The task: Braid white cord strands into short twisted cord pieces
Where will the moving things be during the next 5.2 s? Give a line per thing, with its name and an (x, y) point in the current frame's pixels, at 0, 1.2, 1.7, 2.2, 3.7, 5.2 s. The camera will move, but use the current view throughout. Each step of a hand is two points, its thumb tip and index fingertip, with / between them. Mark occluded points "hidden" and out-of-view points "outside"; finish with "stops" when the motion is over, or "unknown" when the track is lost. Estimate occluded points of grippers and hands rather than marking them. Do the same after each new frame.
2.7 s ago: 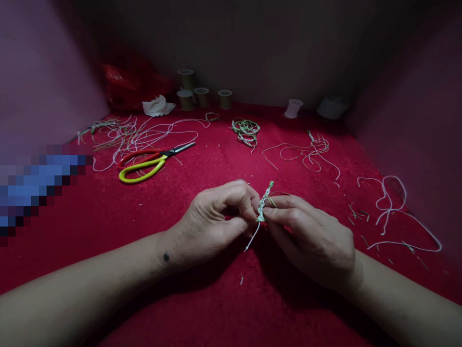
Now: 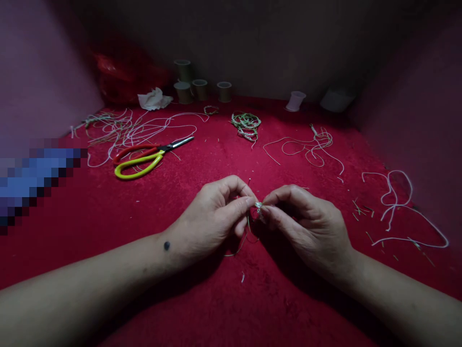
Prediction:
white and green braided cord: (260, 212) (252, 240) (264, 232) (264, 230) (265, 246) (266, 244)
left hand: (259, 199)/(256, 206) (255, 211)/(252, 217) (263, 212)/(260, 214) (261, 209)/(259, 216) (267, 218)/(265, 216) (266, 219)/(261, 219)
right hand: (265, 209)/(263, 210) (260, 225)/(262, 240) (262, 207)/(263, 212) (262, 207)/(260, 207) (261, 223)/(267, 229) (262, 220)/(265, 226)

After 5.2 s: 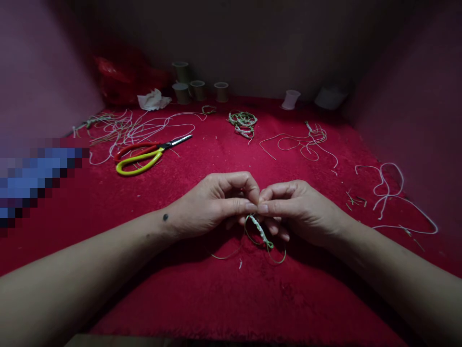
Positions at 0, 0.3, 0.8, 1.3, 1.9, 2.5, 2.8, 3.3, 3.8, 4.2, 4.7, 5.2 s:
white and green braided cord: (261, 230) (265, 231) (266, 229) (257, 223) (260, 227) (260, 221) (255, 217) (254, 217) (259, 220) (262, 222) (261, 220) (262, 216)
right hand: (257, 209)/(260, 215) (257, 209)/(260, 214) (256, 206)/(260, 213) (256, 207)/(258, 214) (256, 201)/(258, 211) (255, 203)/(260, 209) (255, 203)/(257, 209) (258, 206)/(257, 210) (260, 206)/(257, 209) (257, 197)/(256, 205) (255, 202)/(258, 212) (258, 205)/(259, 214)

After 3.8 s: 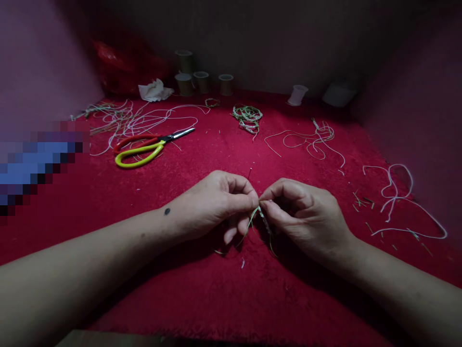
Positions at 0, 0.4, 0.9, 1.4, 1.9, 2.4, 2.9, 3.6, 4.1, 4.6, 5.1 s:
left hand: (261, 205)/(257, 210) (259, 203)/(255, 209) (258, 203)/(258, 207) (258, 201)/(263, 197) (255, 209)/(259, 208) (253, 203)/(252, 207) (258, 202)/(256, 212) stops
right hand: (265, 204)/(262, 207) (263, 194)/(261, 202) (260, 200)/(263, 211) (263, 203)/(264, 212) (264, 205)/(264, 213) (262, 205)/(262, 211) (262, 205)/(268, 189) (267, 205)/(259, 209) stops

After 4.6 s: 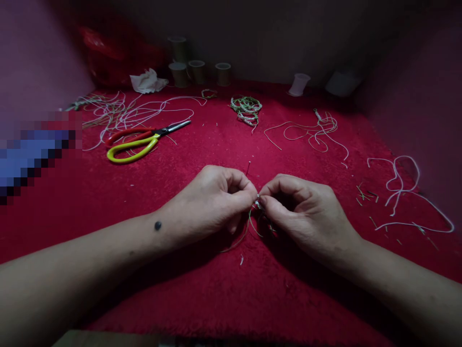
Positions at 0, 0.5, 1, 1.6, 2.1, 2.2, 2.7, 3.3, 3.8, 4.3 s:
left hand: (259, 196)/(254, 208) (261, 195)/(255, 209) (255, 197)/(256, 208) (259, 199)/(256, 210) (253, 200)/(243, 212) (253, 199)/(245, 211) (258, 198)/(249, 211) (257, 198)/(252, 208) (252, 194)/(246, 205) (255, 199)/(253, 211)
right hand: (265, 200)/(260, 204) (263, 201)/(260, 207) (265, 202)/(261, 208) (266, 201)/(261, 205) (265, 201)/(259, 203) (265, 200)/(260, 210) (266, 202)/(261, 208) (273, 202)/(269, 214) (282, 202)/(282, 210) (265, 201)/(265, 210)

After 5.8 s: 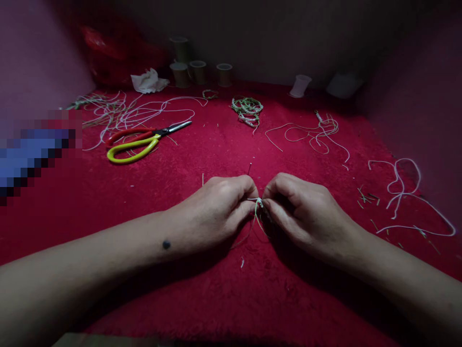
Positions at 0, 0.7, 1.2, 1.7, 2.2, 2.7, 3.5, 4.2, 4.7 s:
white and green braided cord: (261, 206) (260, 210) (263, 211) (264, 201) (267, 188) (270, 202) (273, 188) (280, 186) (276, 196)
red and yellow handled scissors: (152, 135) (152, 135) (152, 135) (152, 135) (152, 135) (152, 135) (154, 134) (212, 182) (222, 191)
left hand: (254, 203)/(254, 209) (248, 206)/(244, 220) (251, 211)/(245, 226) (252, 195)/(250, 211) (258, 184)/(257, 190) (246, 178)/(247, 184) (143, 143)/(131, 152) (207, 194)/(203, 194) (217, 204)/(210, 205)
right hand: (268, 202)/(269, 210) (270, 209)/(270, 213) (270, 210)/(266, 211) (270, 196)/(268, 200) (270, 192)/(257, 182) (261, 199)/(262, 203) (271, 182)/(268, 186) (276, 177)/(273, 178) (273, 188)/(270, 187)

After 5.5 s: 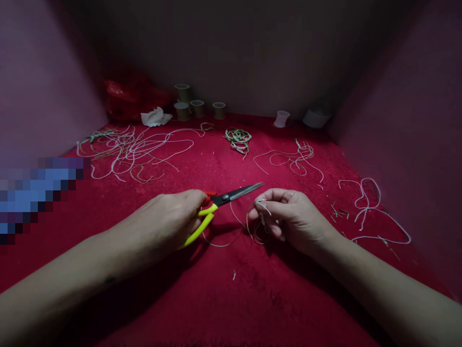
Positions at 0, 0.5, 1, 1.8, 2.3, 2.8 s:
red and yellow handled scissors: (212, 203) (206, 200) (214, 206) (189, 176) (196, 173) (195, 174)
left hand: (208, 219)/(200, 221) (200, 213)/(190, 211) (211, 216)/(203, 210) (182, 195)/(172, 195) (184, 180)/(186, 175) (23, 182)/outside
right hand: (257, 203)/(260, 210) (263, 195)/(261, 202) (261, 199)/(261, 207) (259, 200)/(258, 207) (261, 204)/(268, 198) unknown

